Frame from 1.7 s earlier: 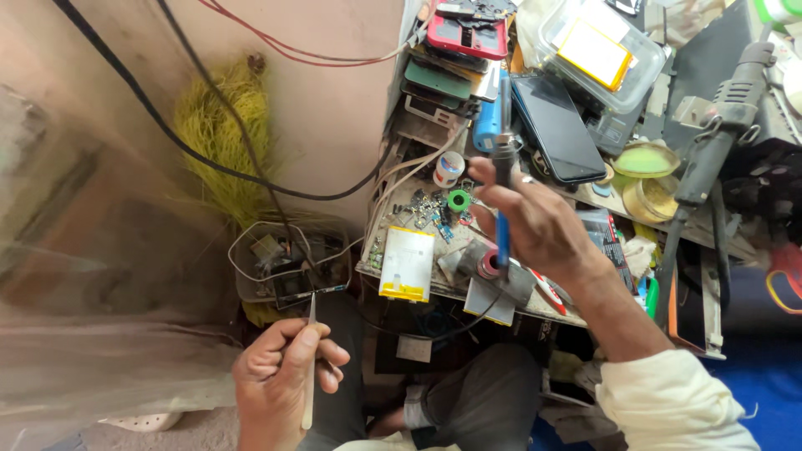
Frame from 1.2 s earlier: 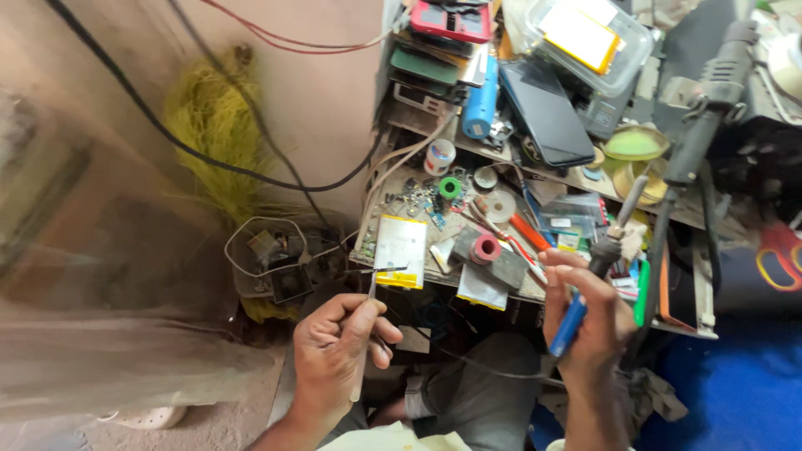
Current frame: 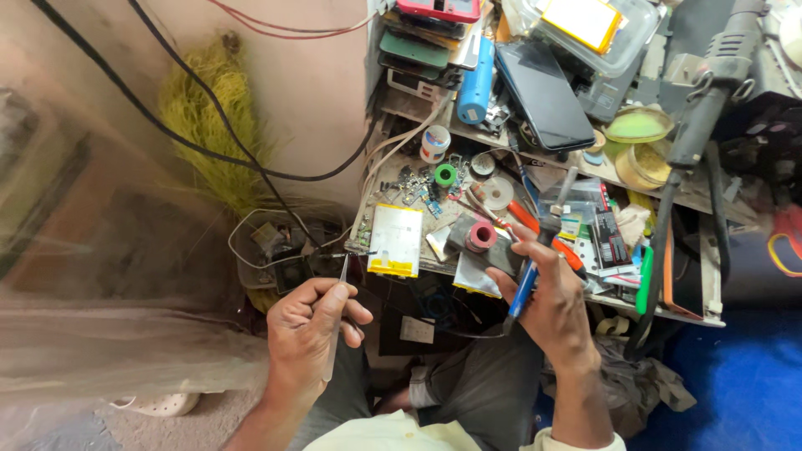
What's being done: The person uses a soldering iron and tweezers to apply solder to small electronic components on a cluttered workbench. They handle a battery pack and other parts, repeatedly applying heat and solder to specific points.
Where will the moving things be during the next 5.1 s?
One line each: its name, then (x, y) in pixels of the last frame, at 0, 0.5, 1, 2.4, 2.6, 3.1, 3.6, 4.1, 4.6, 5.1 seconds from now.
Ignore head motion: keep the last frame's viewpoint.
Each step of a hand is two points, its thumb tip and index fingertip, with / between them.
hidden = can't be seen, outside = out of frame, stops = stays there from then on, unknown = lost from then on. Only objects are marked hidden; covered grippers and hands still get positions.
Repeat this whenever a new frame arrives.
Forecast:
blue-handled soldering iron: (541, 248) (530, 243) (533, 240) (535, 253) (523, 242) (527, 273) (534, 287) (568, 310) (625, 256) (545, 272)
metal tweezers: (337, 316) (334, 319) (352, 333) (372, 356) (370, 357) (428, 340) (409, 335) (410, 339) (437, 325) (463, 312)
thin circuit board strip: (352, 254) (343, 263) (362, 272) (382, 295) (381, 295) (453, 281) (434, 277) (438, 281) (464, 274) (482, 260)
grey rectangular block: (486, 246) (486, 246) (472, 248) (403, 228) stops
pink spool: (481, 236) (481, 236) (475, 236) (391, 219) stops
silver pouch battery: (477, 274) (477, 274) (477, 274) (477, 274) (477, 274) (477, 274) (477, 274) (512, 258) (572, 224) (562, 227)
left hand: (339, 291)/(350, 292) (335, 298)/(348, 300) (357, 305)/(367, 309) (376, 329)/(387, 335) (375, 328)/(386, 336) (437, 310)/(447, 320) (419, 304)/(428, 313) (417, 309)/(427, 319) (444, 301)/(452, 308) (467, 283)/(476, 292)
right hand: (492, 272)/(526, 246) (486, 271)/(512, 243) (484, 267)/(514, 241) (473, 280)/(511, 257) (470, 273)/(500, 251) (485, 306)/(511, 283) (475, 312)/(513, 291) (532, 293)/(544, 306) (596, 257)/(607, 253) (519, 279)/(533, 271)

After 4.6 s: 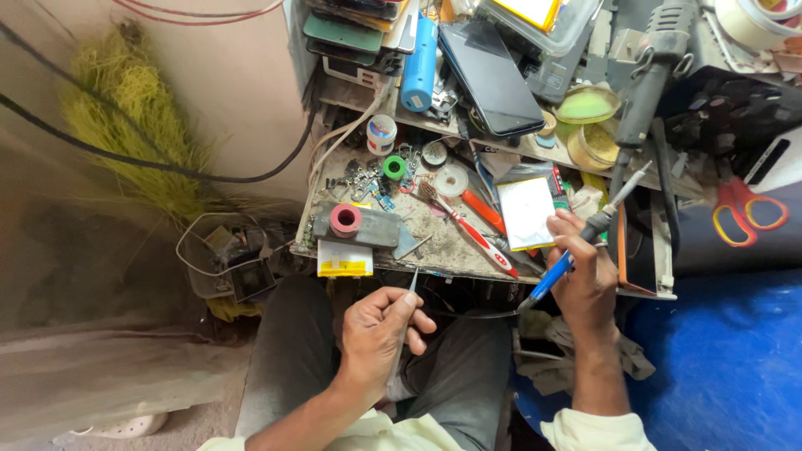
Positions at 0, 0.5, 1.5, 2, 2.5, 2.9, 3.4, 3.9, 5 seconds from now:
blue-handled soldering iron: (583, 239) (507, 261) (552, 258) (492, 298) (556, 264) (559, 264) (536, 259) (519, 264) (529, 201)
metal tweezers: (403, 323) (429, 307) (372, 323) (418, 264) hidden hidden hidden (464, 230) (480, 180)
thin circuit board strip: (425, 271) (443, 253) (438, 249) stops
green spool: (395, 167) (395, 167) (395, 167) (395, 167) (395, 167) (397, 168) (378, 173) (358, 177) (358, 177)
left hand: (409, 298)/(418, 304) (431, 277)/(441, 285) (376, 326)/(383, 311) (401, 327)/(415, 294) (380, 184)/(380, 153) (387, 181)/(379, 164) (353, 191)/(357, 165) (423, 246)/(422, 240) (401, 173)/(398, 148)
right hand: (556, 241)/(565, 237) (482, 270)/(494, 262) (501, 262)/(528, 259) (442, 298)/(469, 294) (487, 266)/(524, 266) (506, 264)/(535, 262) (493, 275)/(516, 254) (462, 269)/(493, 260) (487, 194)/(505, 190)

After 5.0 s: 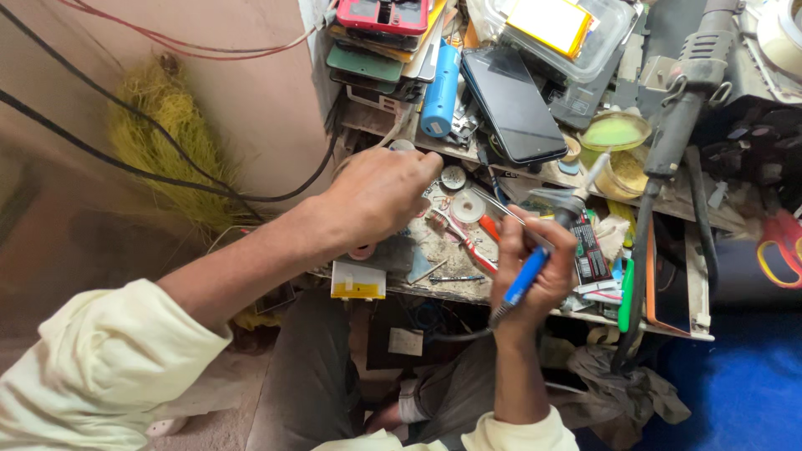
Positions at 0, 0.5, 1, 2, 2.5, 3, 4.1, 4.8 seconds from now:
blue-handled soldering iron: (554, 233) (522, 216) (519, 213) (553, 351) (515, 352) (494, 356) (583, 378) (480, 276)
metal tweezers: (504, 209) (486, 200) (482, 196) (496, 311) (477, 319) (471, 313) (499, 343) (399, 326)
left hand: (423, 199)/(421, 174) (437, 187)/(443, 167) (448, 189)/(451, 168) (429, 330)/(448, 298) (458, 322)/(447, 279) (458, 323)/(447, 277) (471, 329)/(481, 296) (425, 321)/(421, 301)
right hand: (510, 223)/(529, 220) (484, 206)/(499, 206) (481, 203)/(494, 203) (503, 339)/(523, 346) (478, 347)/(479, 347) (473, 358)/(471, 357) (522, 377)/(537, 367) (471, 271)/(484, 246)

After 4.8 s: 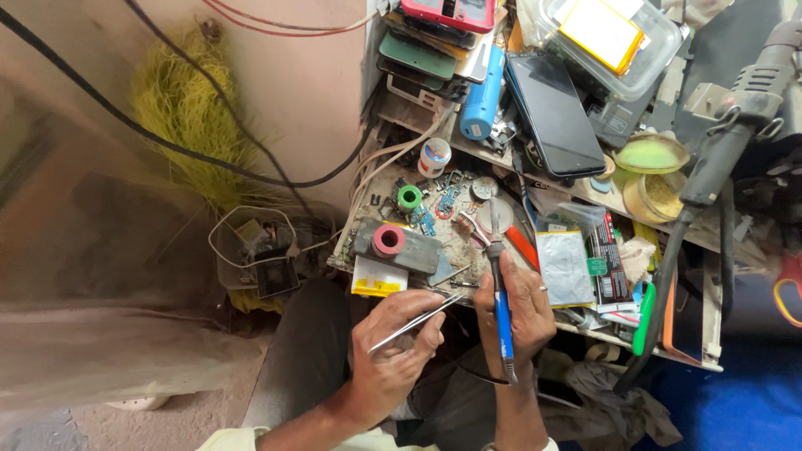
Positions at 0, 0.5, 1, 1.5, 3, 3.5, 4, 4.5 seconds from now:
blue-handled soldering iron: (499, 282) (495, 277) (493, 270) (486, 270) stops
metal tweezers: (415, 323) (418, 324) (421, 322) (420, 325) (452, 186) stops
left hand: (441, 321)/(439, 300) (442, 322)/(440, 302) (442, 322)/(437, 302) (442, 324)/(437, 304) (455, 200)/(470, 171) (463, 195)/(476, 174) stops
right hand: (489, 275)/(507, 252) (487, 267)/(504, 244) (485, 263)/(500, 240) (476, 268)/(483, 245) (471, 276)/(470, 244) stops

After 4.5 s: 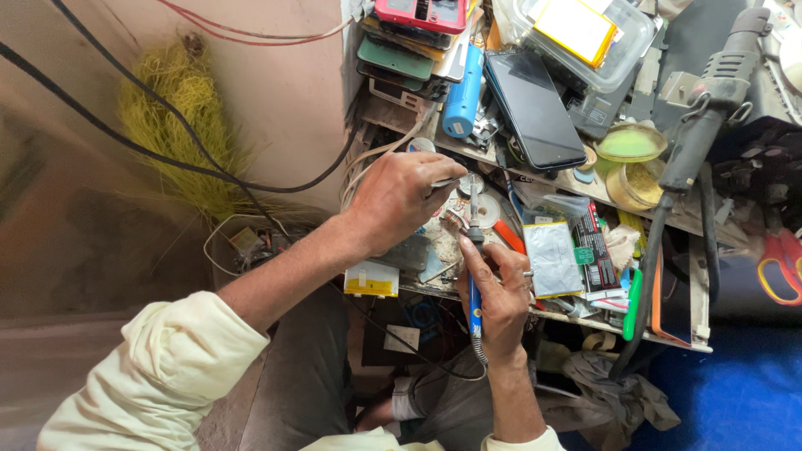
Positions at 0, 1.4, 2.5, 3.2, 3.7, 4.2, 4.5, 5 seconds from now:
blue-handled soldering iron: (475, 261) (517, 372) (510, 372) (529, 366) stops
metal tweezers: (444, 183) (440, 313) stops
left hand: (448, 196)/(463, 171) (453, 313)/(457, 291) stops
right hand: (467, 266)/(465, 239) (503, 372)/(508, 347) (501, 383)/(495, 353) (523, 359)/(525, 336) stops

